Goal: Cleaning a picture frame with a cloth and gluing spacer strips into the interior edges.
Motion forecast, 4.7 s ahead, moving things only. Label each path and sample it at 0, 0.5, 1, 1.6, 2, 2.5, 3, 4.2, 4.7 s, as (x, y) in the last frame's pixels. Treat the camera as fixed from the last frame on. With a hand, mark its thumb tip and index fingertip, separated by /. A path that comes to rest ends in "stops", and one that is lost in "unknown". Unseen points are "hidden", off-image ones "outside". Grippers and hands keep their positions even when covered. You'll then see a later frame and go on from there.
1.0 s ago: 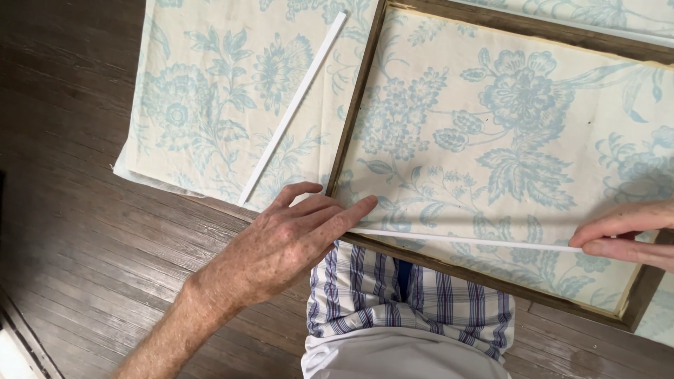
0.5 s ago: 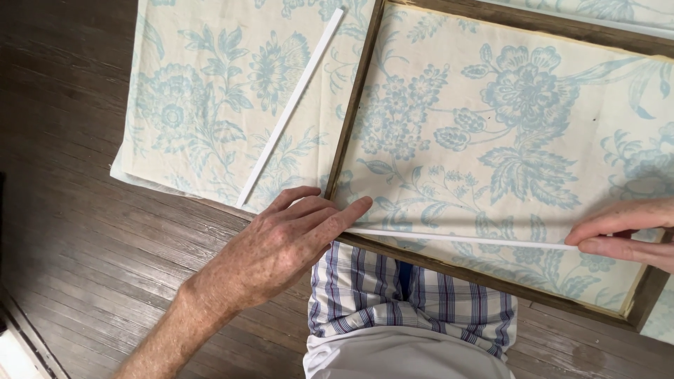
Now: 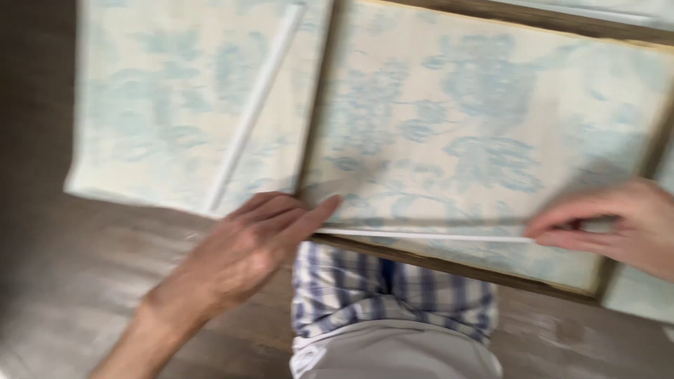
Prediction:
long white spacer strip: (448, 236) (436, 246) (439, 249) (439, 256) stops
left hand: (291, 241)/(331, 197) (295, 237)/(333, 198) (291, 234)/(329, 202) (293, 234)/(329, 204) (293, 241)/(326, 204) (291, 243)/(325, 208) (299, 231)/(323, 210) (285, 237)/(325, 228) (297, 228)/(314, 229)
right hand: (543, 246)/(526, 236) (530, 265)/(513, 253) (531, 270)/(512, 257) (530, 285)/(514, 269) (530, 287)/(514, 272) (542, 291)/(524, 270) (585, 308)/(581, 275) (573, 315)/(562, 277) (532, 305)/(522, 269)

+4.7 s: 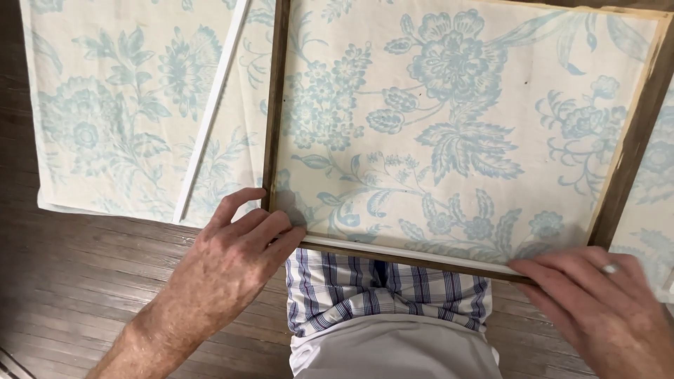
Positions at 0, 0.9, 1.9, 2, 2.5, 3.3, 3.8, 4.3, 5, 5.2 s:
long white spacer strip: (423, 256) (414, 254) (403, 259) (403, 257) (414, 258) (416, 258) stops
left hand: (278, 234)/(295, 235) (282, 227)/(291, 234) (285, 227)/(292, 180) (290, 230)/(292, 183) (285, 232)/(290, 185) (291, 239)/(296, 229) (292, 241)/(296, 224) (298, 236)/(300, 225) (304, 241)/(298, 228) (308, 238)/(301, 227)
right hand: (526, 297)/(514, 261) (373, 261)/(359, 240) (303, 255)/(294, 232) (304, 249)/(301, 233) (370, 261)/(363, 243) (525, 291)/(527, 267) (557, 296)/(569, 264) (563, 297)/(578, 269) (535, 290)/(541, 269) (516, 287)/(526, 265)

